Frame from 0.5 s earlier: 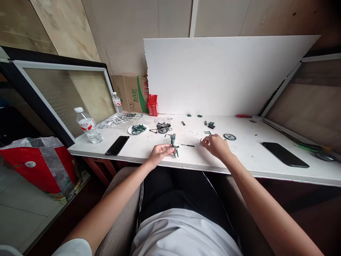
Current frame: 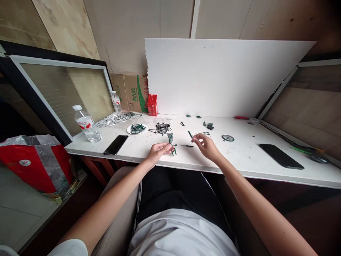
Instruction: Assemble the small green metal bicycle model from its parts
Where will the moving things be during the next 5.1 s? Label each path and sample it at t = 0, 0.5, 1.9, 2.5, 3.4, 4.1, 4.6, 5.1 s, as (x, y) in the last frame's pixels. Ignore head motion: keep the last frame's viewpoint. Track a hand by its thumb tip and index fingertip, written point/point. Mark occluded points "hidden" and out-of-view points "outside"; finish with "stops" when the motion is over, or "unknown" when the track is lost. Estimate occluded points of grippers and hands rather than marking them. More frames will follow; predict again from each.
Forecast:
curved green fender: (191, 136) (174, 150) (173, 150) stops
right hand: (193, 138)/(193, 141) (177, 151)/(179, 156) (174, 151)/(175, 156) (173, 151)/(175, 156) (172, 152)/(176, 147) (175, 151)/(176, 145) (174, 149)/(177, 146) (172, 151)/(174, 147)

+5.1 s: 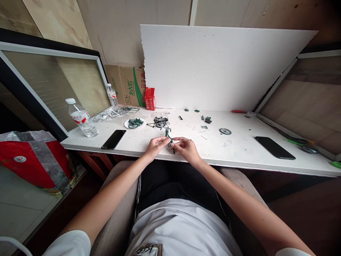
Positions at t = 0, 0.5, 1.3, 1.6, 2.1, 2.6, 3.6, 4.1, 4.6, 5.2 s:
small black screwdriver: (186, 139) (186, 139) (186, 139) (186, 139) (186, 138) (187, 139) (176, 141) (176, 144) stops
right hand: (171, 144)/(173, 140) (170, 146)/(170, 140) (172, 147)/(168, 139) (171, 147)/(167, 141) (191, 139)/(185, 136) (189, 139)/(186, 140) (176, 142)/(175, 142) (175, 145)/(173, 144) stops

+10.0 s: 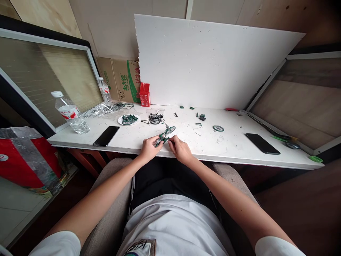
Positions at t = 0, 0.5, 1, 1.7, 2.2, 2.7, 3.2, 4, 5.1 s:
left hand: (164, 142)/(164, 138) (164, 143)/(165, 140) (164, 143)/(164, 143) (165, 143)/(163, 144) (165, 142)/(163, 144) (165, 137)/(165, 135) (165, 136)/(166, 133) (166, 138)/(165, 136) (165, 136)/(165, 130)
right hand: (169, 142)/(170, 142) (169, 141)/(172, 144) (170, 142)/(171, 142) (170, 142)/(171, 144) (170, 141)/(171, 144) (169, 136)/(171, 139) stops

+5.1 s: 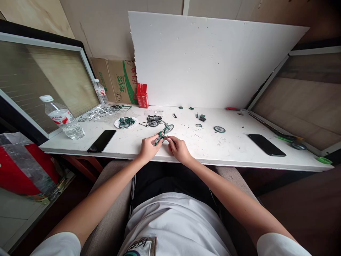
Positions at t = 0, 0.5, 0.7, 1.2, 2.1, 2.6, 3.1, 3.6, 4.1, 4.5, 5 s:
green model bicycle frame: (163, 134) (163, 135) (163, 135) (162, 134) (163, 132) (165, 132) (170, 130) (165, 134) (161, 133) stops
small black screwdriver: (167, 139) (167, 139) (167, 140) (168, 140) (171, 143) (175, 139) (180, 139) (179, 142) (174, 143) (172, 144) (169, 144)
left hand: (163, 140)/(164, 134) (163, 141)/(164, 136) (164, 141)/(164, 137) (165, 142)/(163, 139) (160, 135)/(160, 131) (160, 139)/(160, 133) (162, 138)/(155, 130) (167, 144)/(167, 136) (166, 141)/(166, 140) (165, 139)/(164, 135) (162, 135)/(163, 137)
right hand: (168, 138)/(165, 143) (167, 138)/(165, 144) (168, 138)/(165, 144) (168, 138)/(166, 145) (171, 134)/(171, 142) (168, 139)/(175, 140) (171, 136)/(181, 140) (170, 141)/(179, 145) (169, 143)/(176, 148) (168, 143)/(173, 148) (166, 145)/(174, 150)

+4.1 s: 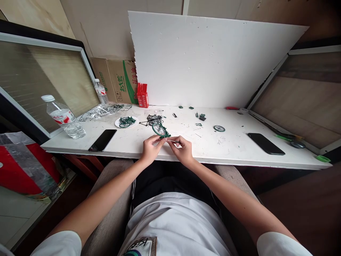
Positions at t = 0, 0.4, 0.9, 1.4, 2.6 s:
left hand: (166, 140)/(166, 139) (166, 138)/(164, 134) (162, 134)/(163, 136) (165, 137)/(165, 134) (165, 138)/(163, 134)
right hand: (169, 142)/(176, 147) (168, 142)/(174, 147) (166, 144)/(174, 149) (168, 144)/(172, 149) (167, 144)/(167, 144)

